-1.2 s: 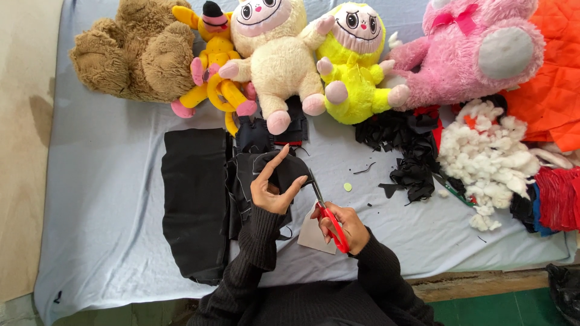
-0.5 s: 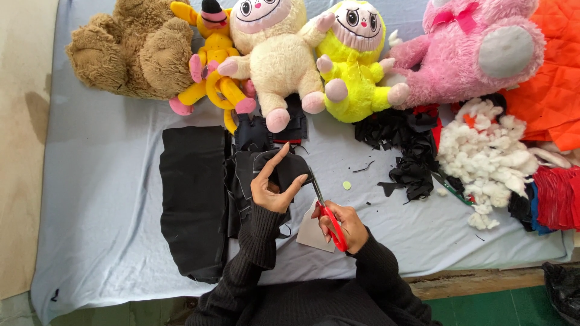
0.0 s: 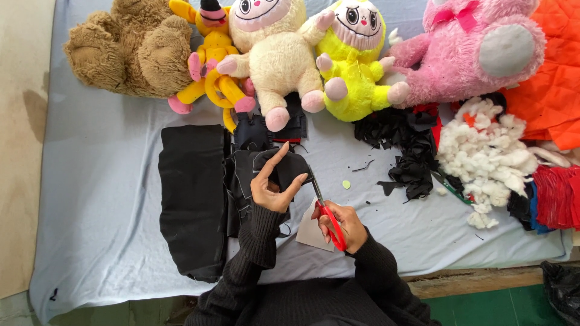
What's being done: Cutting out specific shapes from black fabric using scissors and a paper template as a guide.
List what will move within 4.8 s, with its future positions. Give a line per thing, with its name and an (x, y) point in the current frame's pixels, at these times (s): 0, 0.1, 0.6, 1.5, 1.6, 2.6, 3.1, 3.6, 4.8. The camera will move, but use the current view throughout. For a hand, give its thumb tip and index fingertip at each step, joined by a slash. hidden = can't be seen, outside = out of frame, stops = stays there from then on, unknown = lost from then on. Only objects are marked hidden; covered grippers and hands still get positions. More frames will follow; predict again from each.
small black fabric piece with chalk outline: (285, 168) (286, 169) (284, 170) (289, 174) (289, 174) (290, 173) (293, 171) (297, 172) (302, 176)
left hand: (305, 175)/(283, 145) (305, 175)/(285, 146) (302, 175)/(285, 151) (312, 180)/(291, 151) (312, 181)/(291, 151) (312, 181)/(291, 154) (307, 179)/(290, 153) (313, 183)/(298, 156) (316, 188)/(305, 162)
right hand: (320, 217)/(315, 222) (321, 217)/(315, 222) (331, 226)/(316, 211) (322, 214)/(312, 222) (322, 213)/(313, 222) (320, 213)/(318, 225) (321, 231)/(314, 222) (325, 214)/(314, 224) (324, 216)/(314, 218)

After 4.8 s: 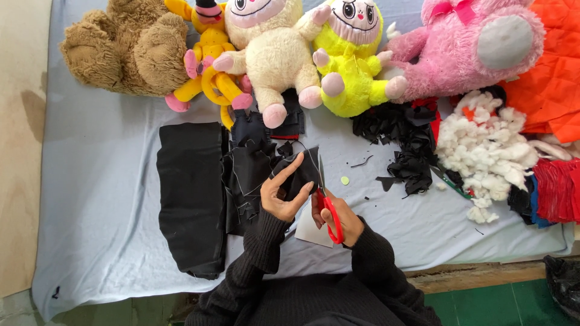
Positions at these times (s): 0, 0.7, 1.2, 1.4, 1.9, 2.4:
right hand: (322, 211)/(312, 213) (317, 221)/(309, 210) (316, 215)/(315, 223) (318, 209)/(317, 226) (318, 204)/(320, 228) (323, 208)/(318, 217)

